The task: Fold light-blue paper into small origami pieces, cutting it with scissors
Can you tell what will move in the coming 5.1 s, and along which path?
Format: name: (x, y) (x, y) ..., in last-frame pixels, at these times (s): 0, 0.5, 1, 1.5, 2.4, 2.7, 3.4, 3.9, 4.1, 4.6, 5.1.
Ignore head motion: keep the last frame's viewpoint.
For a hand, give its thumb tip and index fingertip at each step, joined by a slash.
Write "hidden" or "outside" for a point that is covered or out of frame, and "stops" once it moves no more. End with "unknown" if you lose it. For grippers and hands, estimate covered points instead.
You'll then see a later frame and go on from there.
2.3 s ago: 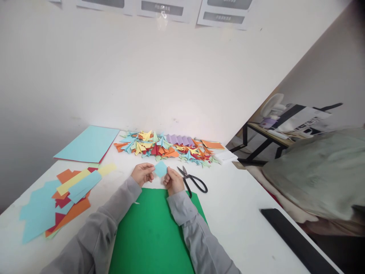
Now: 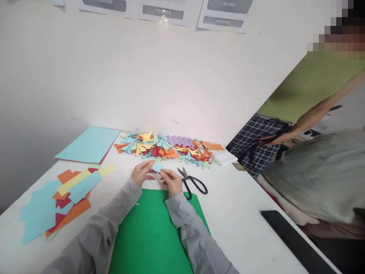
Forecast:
small light-blue paper square: (159, 167) (161, 172) (160, 176) (158, 177) (157, 169) stops
left hand: (152, 163)/(155, 162) (160, 175)/(158, 175) (160, 173)/(158, 176) (157, 169)/(154, 176) (153, 165)/(150, 172) (153, 166)/(152, 171) (153, 164)/(154, 168) (151, 163)/(153, 171) (151, 163)/(153, 171) (152, 163)/(154, 169) (153, 164)/(155, 165)
right hand: (161, 172)/(161, 170) (160, 173)/(163, 169) (163, 171)/(163, 180) (163, 171)/(161, 174) (161, 171)/(160, 174) (158, 173)/(159, 179) (161, 172)/(161, 174) stops

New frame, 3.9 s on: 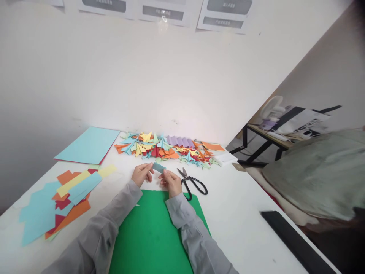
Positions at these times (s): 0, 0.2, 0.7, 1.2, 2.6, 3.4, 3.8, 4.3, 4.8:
left hand: (151, 164)/(153, 172) (151, 164)/(152, 172) (152, 164)/(153, 170) (153, 165)/(155, 166) (152, 170)/(151, 169) (153, 170)/(151, 168) (152, 173)/(154, 171) (158, 174)/(155, 160) (157, 173)/(156, 158)

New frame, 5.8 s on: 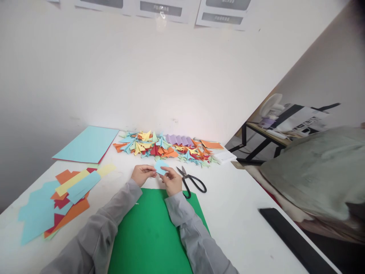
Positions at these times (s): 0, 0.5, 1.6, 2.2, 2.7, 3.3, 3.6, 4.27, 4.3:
left hand: (157, 173)/(156, 170) (156, 173)/(155, 170) (154, 166)/(155, 170) (160, 173)/(159, 176) (162, 176)/(161, 179) stops

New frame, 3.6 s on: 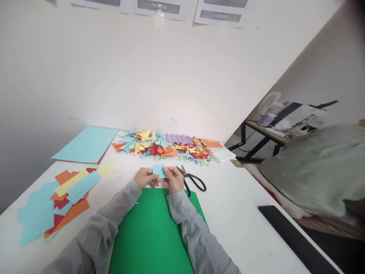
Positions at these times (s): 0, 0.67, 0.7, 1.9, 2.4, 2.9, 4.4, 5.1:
right hand: (165, 168)/(166, 170) (162, 170)/(161, 171) (162, 170)/(162, 171) (164, 169)/(164, 170) (165, 168)/(165, 169) (162, 170)/(163, 171) (160, 171)/(163, 179) (161, 169)/(162, 178)

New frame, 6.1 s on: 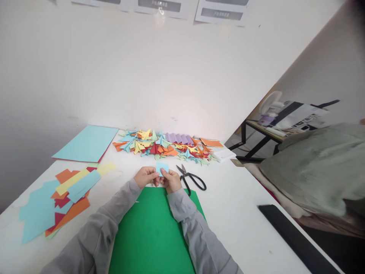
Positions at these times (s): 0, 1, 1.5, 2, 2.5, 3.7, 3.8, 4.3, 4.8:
small light-blue paper square: (163, 169) (164, 167) (164, 168) (163, 167) (158, 172) (156, 175) (156, 174) (157, 175) (154, 179)
left hand: (160, 174)/(157, 178) (156, 174)/(157, 173) (159, 174)/(157, 174) (159, 173)/(157, 174) (154, 166)/(151, 168) (153, 165)/(150, 173) (154, 166)/(150, 173) (157, 173)/(151, 174) (148, 163)/(149, 170)
right hand: (162, 169)/(162, 175) (162, 168)/(162, 172) (163, 168)/(163, 171) (161, 168)/(162, 172) (153, 176)/(155, 181) (149, 179)/(150, 185) (150, 178)/(150, 186) (150, 177)/(150, 185) (147, 182)/(149, 189)

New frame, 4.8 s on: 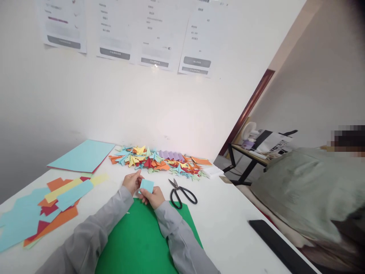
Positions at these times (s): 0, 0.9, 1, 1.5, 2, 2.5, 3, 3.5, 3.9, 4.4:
left hand: (143, 171)/(143, 179) (151, 180)/(149, 177) (150, 179)/(149, 176) (150, 179)/(149, 176) (149, 178)/(148, 176) (149, 177)/(147, 177) (150, 180)/(150, 179) (149, 179)/(149, 181) (149, 178)/(146, 183) (151, 181)/(148, 184)
right hand: (140, 189)/(141, 198) (154, 183)/(155, 176) (154, 183)/(156, 175) (152, 185)/(154, 176) (152, 185)/(154, 176) (149, 187)/(146, 183) (148, 183)/(152, 189) (148, 185)/(153, 191) stops

